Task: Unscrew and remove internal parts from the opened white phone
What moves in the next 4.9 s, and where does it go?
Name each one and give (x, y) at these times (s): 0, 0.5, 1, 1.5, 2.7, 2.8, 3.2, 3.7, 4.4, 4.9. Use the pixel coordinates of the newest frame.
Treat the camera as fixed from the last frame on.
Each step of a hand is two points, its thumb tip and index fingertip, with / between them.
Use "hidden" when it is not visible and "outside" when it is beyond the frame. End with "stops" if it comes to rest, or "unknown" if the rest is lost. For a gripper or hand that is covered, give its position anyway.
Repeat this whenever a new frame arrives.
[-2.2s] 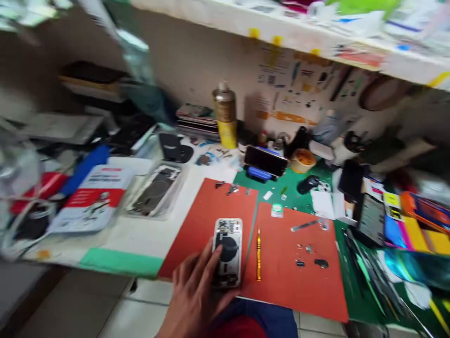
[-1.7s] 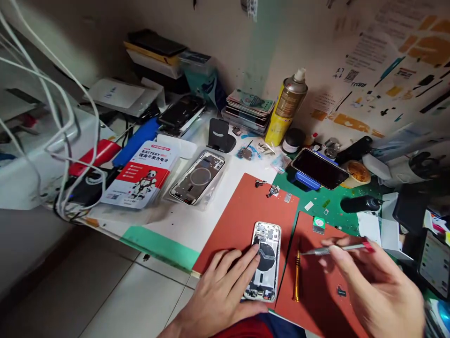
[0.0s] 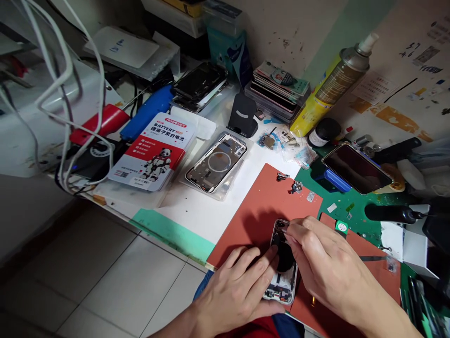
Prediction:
silver screwdriver with red cap: (290, 231) (295, 234) (299, 233) (297, 233) (333, 242) (336, 248) (343, 261) (345, 263) (352, 266) (338, 251)
left hand: (282, 301)/(276, 265) (282, 302)/(275, 264) (282, 302)/(276, 264) (282, 303)/(277, 265) (262, 197)/(265, 203) (261, 185)/(263, 191) (262, 182)/(262, 187) (249, 190)/(266, 188) (259, 210)/(269, 197) (283, 308)/(281, 270)
right hand: (298, 244)/(286, 240) (295, 239)/(292, 237) (297, 240)/(293, 234) (296, 241)/(294, 228) (340, 240)/(342, 231) (341, 247)/(344, 236) (346, 260)/(348, 248) (348, 263)/(352, 251) (353, 272)/(361, 258) (331, 253)/(341, 242)

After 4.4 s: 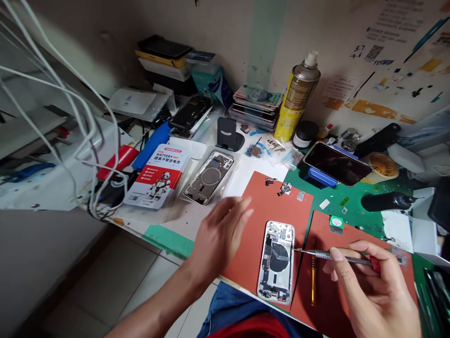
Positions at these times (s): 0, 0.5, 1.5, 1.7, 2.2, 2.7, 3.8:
silver screwdriver with red cap: (336, 258) (320, 244) (303, 242) (293, 241) (288, 241) stops
left hand: (245, 214)/(253, 202) (278, 306)/(275, 270) (281, 298)/(274, 261) (279, 297)/(272, 264) (277, 295)/(269, 268) (278, 300)/(269, 265) (277, 300)/(269, 266)
right hand: (334, 263)/(348, 250) (315, 247)/(320, 234) (303, 251)/(300, 236) (299, 254)/(289, 237) (296, 256)/(288, 249) (294, 251)/(288, 248) (294, 249)/(286, 239)

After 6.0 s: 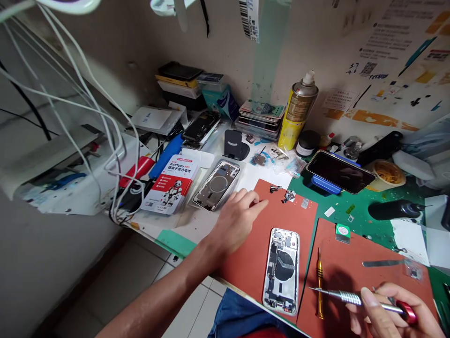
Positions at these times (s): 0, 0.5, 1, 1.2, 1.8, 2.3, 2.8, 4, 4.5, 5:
opened white phone: (282, 270) (282, 270) (282, 270) (282, 270) (283, 270) (282, 285) (281, 297) (291, 303) (291, 290) (290, 291)
silver screwdriver with red cap: hidden hidden (356, 314) (343, 281) (339, 292) stops
narrow dark phone logic board: (273, 265) (273, 265) (273, 265) (273, 265) (274, 265) (271, 273) (270, 296) (281, 300) (280, 292) (280, 292)
left hand: (256, 207)/(267, 206) (245, 214)/(254, 207) (285, 307)/(272, 269) (280, 314)/(273, 277) (264, 302)/(259, 263) (280, 287)/(267, 247) (286, 279)/(281, 262) (278, 280)/(282, 260) (279, 277)/(280, 259) (278, 273)/(282, 258)

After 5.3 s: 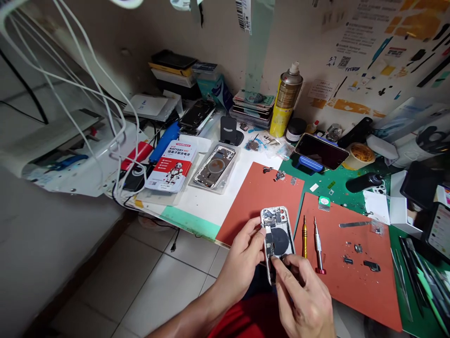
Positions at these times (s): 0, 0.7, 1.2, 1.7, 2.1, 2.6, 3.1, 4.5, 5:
opened white phone: (278, 244) (279, 243) (280, 242) (282, 243) (284, 241) (284, 241) (284, 241) (289, 243) (290, 245)
narrow dark phone logic board: (270, 245) (271, 244) (273, 244) (275, 245) (277, 244) (278, 244) (278, 244) (282, 246) (281, 252)
left hand: (268, 227)/(271, 220) (268, 230)/(270, 220) (269, 233)/(269, 221) (272, 238)/(270, 223) (275, 236)/(273, 223) (272, 235)/(272, 222) (270, 235)/(271, 222) (272, 240)/(273, 225) (281, 236)/(281, 231)
right hand: (284, 277)/(274, 260) (277, 264)/(273, 262) (276, 261)/(276, 267) (282, 255)/(281, 247) (287, 254)/(285, 245) (284, 252)/(285, 244) (283, 256)/(285, 245) (284, 262)/(288, 253) (282, 263)/(286, 255)

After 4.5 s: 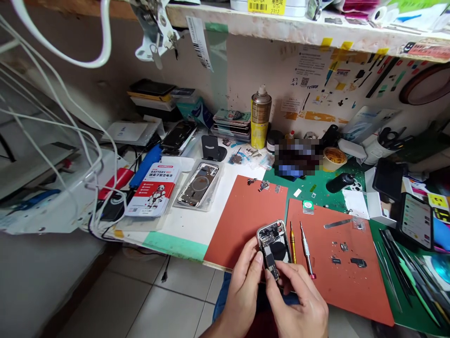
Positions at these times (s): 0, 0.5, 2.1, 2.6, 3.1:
opened white phone: (276, 253) (276, 255) (274, 256) (277, 258) (266, 266)
narrow dark phone logic board: (269, 257) (268, 263) (268, 264) (280, 254) (292, 245)
left hand: (259, 253)/(260, 237) (265, 247)/(268, 242) (264, 243)/(266, 244) (253, 240)/(267, 233) (238, 238)/(255, 229)
right hand: (271, 274)/(275, 263) (269, 276)/(273, 267) (273, 280)/(275, 273) unknown

